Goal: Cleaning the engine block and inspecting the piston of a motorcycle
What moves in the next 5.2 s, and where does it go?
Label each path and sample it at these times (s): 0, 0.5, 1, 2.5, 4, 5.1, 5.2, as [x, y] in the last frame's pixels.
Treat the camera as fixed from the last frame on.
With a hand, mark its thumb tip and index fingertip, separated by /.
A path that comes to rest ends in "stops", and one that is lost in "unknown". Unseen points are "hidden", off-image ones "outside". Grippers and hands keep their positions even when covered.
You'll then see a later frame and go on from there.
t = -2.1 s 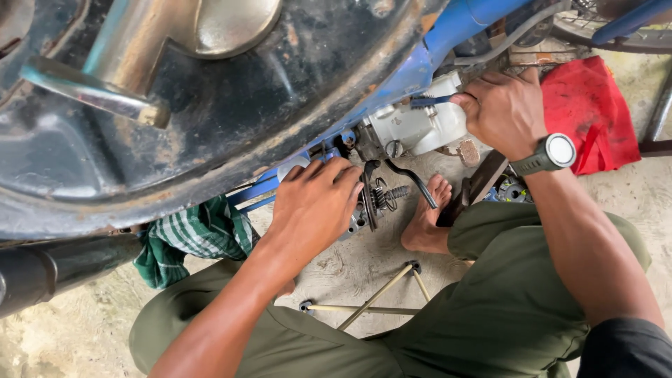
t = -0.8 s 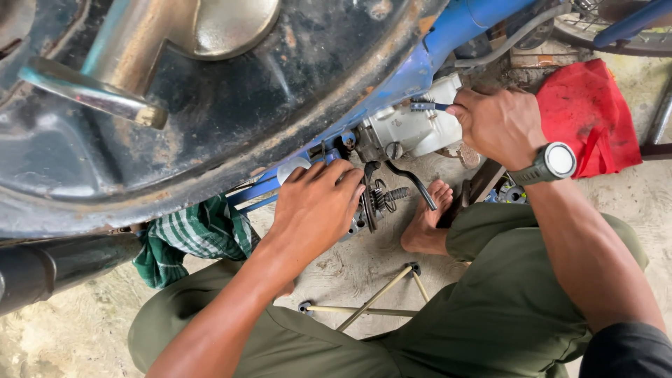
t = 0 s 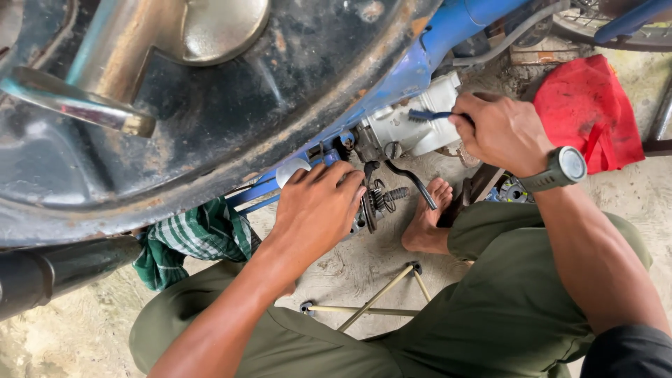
blue cleaning brush: [445, 114] [456, 110] [470, 104] [472, 107] [496, 106] [479, 140] [493, 133]
left hand: [361, 185]/[356, 179] [358, 187]/[356, 178] [357, 187]/[356, 176] [362, 188]/[359, 179] [368, 184]/[369, 177] [351, 169]/[364, 175] [351, 169]/[370, 172]
right hand: [455, 116]/[463, 113] [465, 112]/[470, 109] [488, 103]/[494, 106] [485, 106]/[484, 105] [500, 116]/[508, 111] [485, 152]/[491, 148] [500, 144]/[507, 138]

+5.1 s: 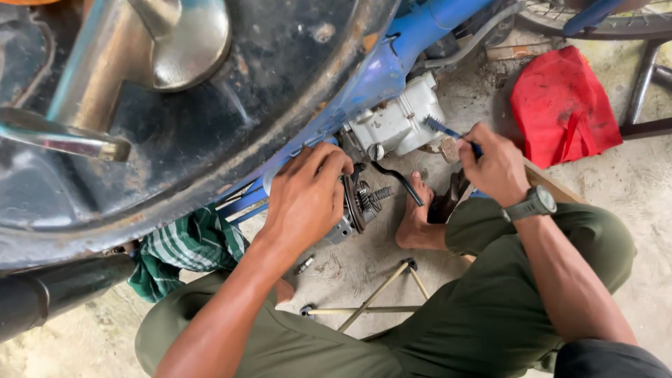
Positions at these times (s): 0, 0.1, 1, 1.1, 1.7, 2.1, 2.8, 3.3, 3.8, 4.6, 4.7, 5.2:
blue cleaning brush: [457, 135] [469, 127] [466, 127] [453, 134] [465, 128] [449, 130] [450, 132] [437, 141] [460, 128] [434, 142] [424, 146] [448, 128]
left hand: [331, 172]/[344, 178] [331, 173]/[349, 174] [325, 180]/[346, 184] [332, 177]/[344, 187] [331, 179]/[343, 187] [327, 183]/[341, 186] [370, 199]/[363, 168] [374, 217]/[366, 171] [372, 220]/[369, 174] [359, 237]/[361, 170] stops
right hand: [463, 146]/[469, 142] [477, 138]/[483, 132] [459, 124]/[480, 129] [450, 136]/[465, 135] [450, 133]/[468, 130] [444, 127]/[461, 129] [441, 134]/[458, 132] [429, 143]/[443, 139] [452, 130]/[470, 126] [426, 146]/[442, 141] [420, 152]/[432, 147] [437, 133]/[457, 128]

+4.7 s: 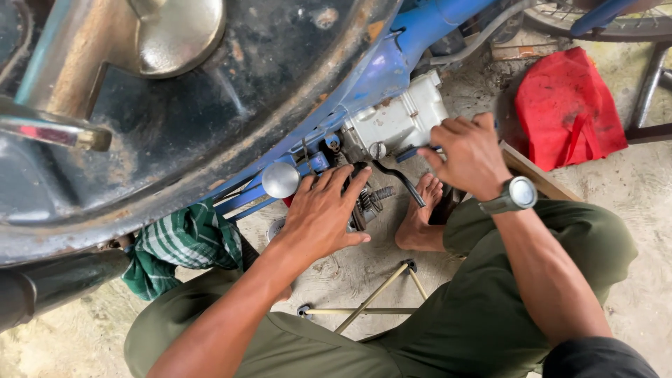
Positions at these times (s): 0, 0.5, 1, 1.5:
blue cleaning brush: [429, 148] [455, 130] [449, 134] [437, 138]
right hand: [425, 154]/[438, 149] [443, 135]/[464, 130] [440, 138]/[456, 134] [433, 143]/[446, 136]

